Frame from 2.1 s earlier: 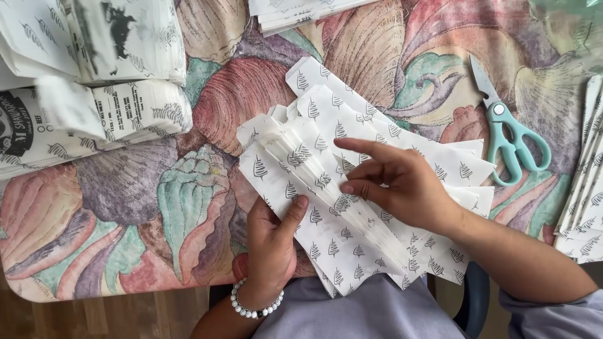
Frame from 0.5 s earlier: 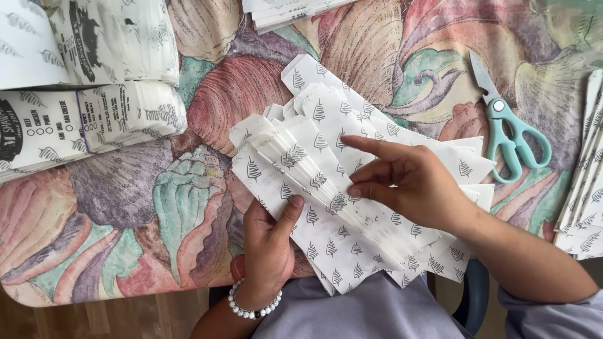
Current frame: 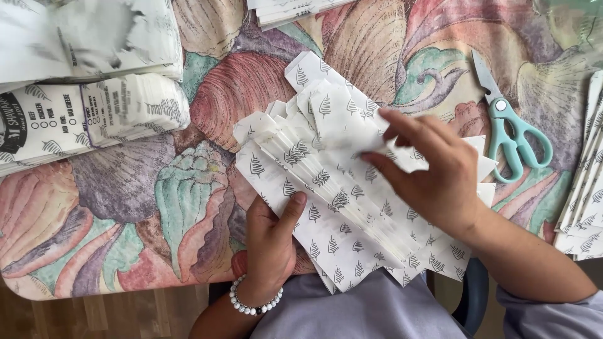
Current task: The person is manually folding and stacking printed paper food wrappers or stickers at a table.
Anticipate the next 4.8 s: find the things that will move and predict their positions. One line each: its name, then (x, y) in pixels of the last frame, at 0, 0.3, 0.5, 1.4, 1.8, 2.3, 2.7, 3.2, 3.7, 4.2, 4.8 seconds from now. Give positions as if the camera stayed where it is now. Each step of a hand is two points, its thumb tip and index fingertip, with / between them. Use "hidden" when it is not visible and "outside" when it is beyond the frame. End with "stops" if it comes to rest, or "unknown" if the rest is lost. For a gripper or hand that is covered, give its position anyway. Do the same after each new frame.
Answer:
right hand: (365, 157)/(383, 118) (358, 154)/(385, 113) (357, 151)/(368, 121) (383, 130)/(385, 87) (358, 144)/(376, 97) (374, 162)/(376, 105) (352, 198)/(337, 151) (378, 154)/(373, 118) (357, 196)/(349, 148) (358, 200)/(352, 135) (362, 203)/(358, 124)

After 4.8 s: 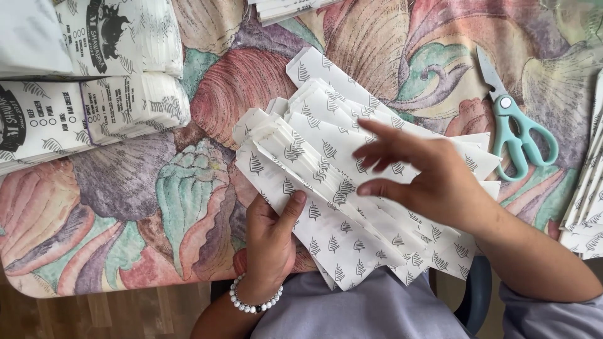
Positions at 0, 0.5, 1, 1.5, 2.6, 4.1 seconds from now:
left hand: (301, 195)/(294, 172) (300, 195)/(293, 171) (300, 195)/(293, 171) (303, 196)/(296, 174) (306, 199)/(304, 181) (309, 198)/(304, 182)
right hand: (363, 201)/(359, 121) (369, 165)/(373, 121) (364, 187)/(358, 145) (363, 182)/(353, 144) (352, 195)/(352, 135) (366, 160)/(365, 123)

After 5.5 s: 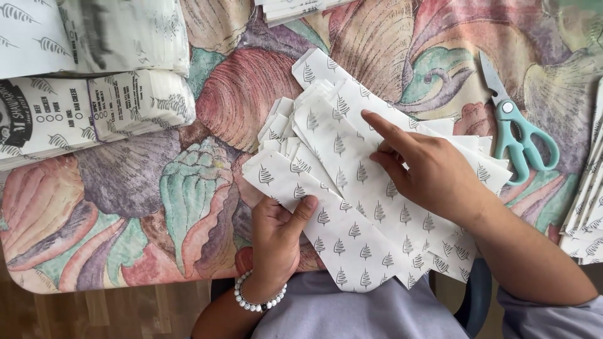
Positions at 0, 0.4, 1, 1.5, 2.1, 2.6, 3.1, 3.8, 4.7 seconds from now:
teal-handled scissors: (514, 128) (514, 128) (514, 128) (514, 128) (514, 128) (514, 128) (514, 128) (514, 128) outside
fanned stack of fern-print wrappers: (349, 200) (349, 194) (366, 188) (384, 178) (370, 177) (380, 172) (375, 176) (365, 183) (386, 175)
left hand: (314, 200)/(306, 180) (322, 204)/(314, 189) (355, 242)/(368, 208) (369, 232)/(385, 194) (373, 236)/(379, 199) (364, 231)/(377, 197) (360, 268)/(419, 198) (362, 198)/(365, 109) (357, 168)/(382, 53)
right hand: (380, 158)/(367, 115) (351, 207)/(343, 162) (411, 158)/(387, 147) (404, 104)/(416, 63) (368, 159)/(356, 148) (531, 70)/(543, 47) (384, 241)/(406, 125) (379, 262)/(372, 174) (602, 117)/outside

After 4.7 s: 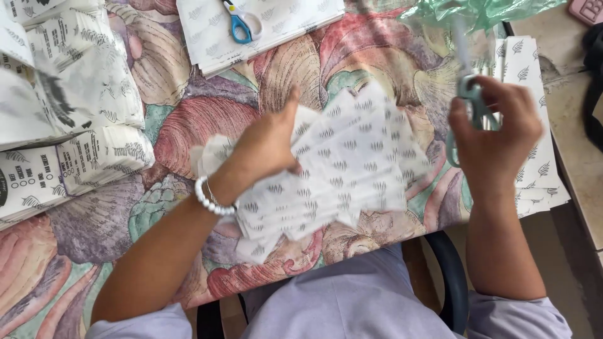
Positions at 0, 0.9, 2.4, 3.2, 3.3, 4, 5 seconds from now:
teal-handled scissors: (468, 99) (337, 185) stops
fanned stack of fern-print wrappers: (320, 174) (299, 152) stops
folded bundle of fern-print wrappers: (524, 80) (520, 93) (346, 132) (319, 160) (323, 167) (344, 145) (314, 157)
left hand: (297, 174)/(293, 82) (291, 172)/(295, 150) (284, 149)/(272, 131) (260, 184)/(265, 178) (270, 200)/(270, 183) (274, 199)/(276, 169) (267, 195)/(283, 178)
right hand: (462, 97)/(476, 79) (497, 133)/(511, 127) (405, 100)/(411, 88) unknown

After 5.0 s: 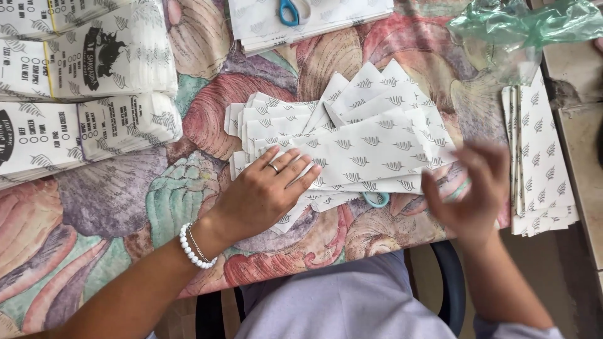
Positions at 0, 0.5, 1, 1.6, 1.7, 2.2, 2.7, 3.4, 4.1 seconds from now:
teal-handled scissors: (376, 199) (439, 191) (438, 170) (382, 181) stops
folded bundle of fern-print wrappers: (363, 151) (373, 144) (373, 144) hidden hidden hidden hidden hidden hidden
folded bundle of fern-print wrappers: (539, 146) (539, 146) (539, 146) (539, 129) (536, 131) (393, 149) (387, 132) (378, 122) (384, 146)
left hand: (300, 185)/(318, 169) (291, 180)/(320, 170) (306, 191)/(323, 170) (319, 193)/(325, 169) (322, 191)/(326, 167) (352, 174)/(348, 90) (308, 131)/(303, 122) (297, 132)/(285, 130) (275, 148)/(277, 138)
right hand: (422, 169)/(437, 152) (465, 196)/(464, 203) (441, 214)/(445, 180) (526, 166)/(528, 165) (539, 171)/(539, 170) (440, 182)/(442, 174) (439, 118)/(483, 37) (452, 91)/(457, 78) (531, 101)/(520, 76)

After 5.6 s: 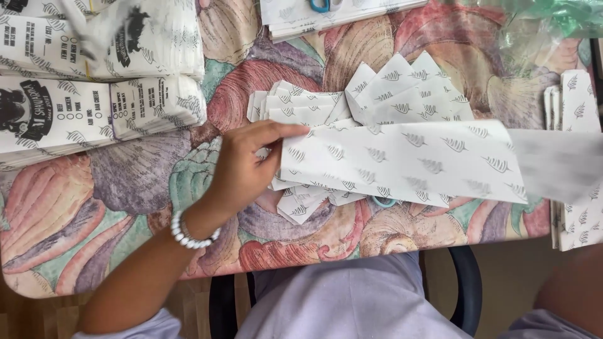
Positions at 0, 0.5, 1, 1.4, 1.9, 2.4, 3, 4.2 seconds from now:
teal-handled scissors: (383, 202) (383, 202) (383, 202) (383, 202) (415, 201) (456, 200) (422, 185) (422, 185)
fanned stack of fern-print wrappers: (349, 113) (349, 113) (349, 113) (349, 113) (356, 136) (358, 133) (357, 123) (357, 123)
folded bundle of fern-print wrappers: (396, 162) (380, 174) (406, 169) (394, 174) (403, 170) hidden hidden hidden
folded bundle of fern-print wrappers: hidden hidden (589, 151) (589, 151) (589, 151) (589, 151) (580, 119) (417, 128)
left hand: (285, 142)/(304, 132) (301, 192)/(312, 165) (310, 165)/(325, 139) (324, 211)/(341, 184) (319, 190)/(343, 178) (330, 193)/(349, 171) (345, 202)/(352, 172) (326, 144)/(316, 130)

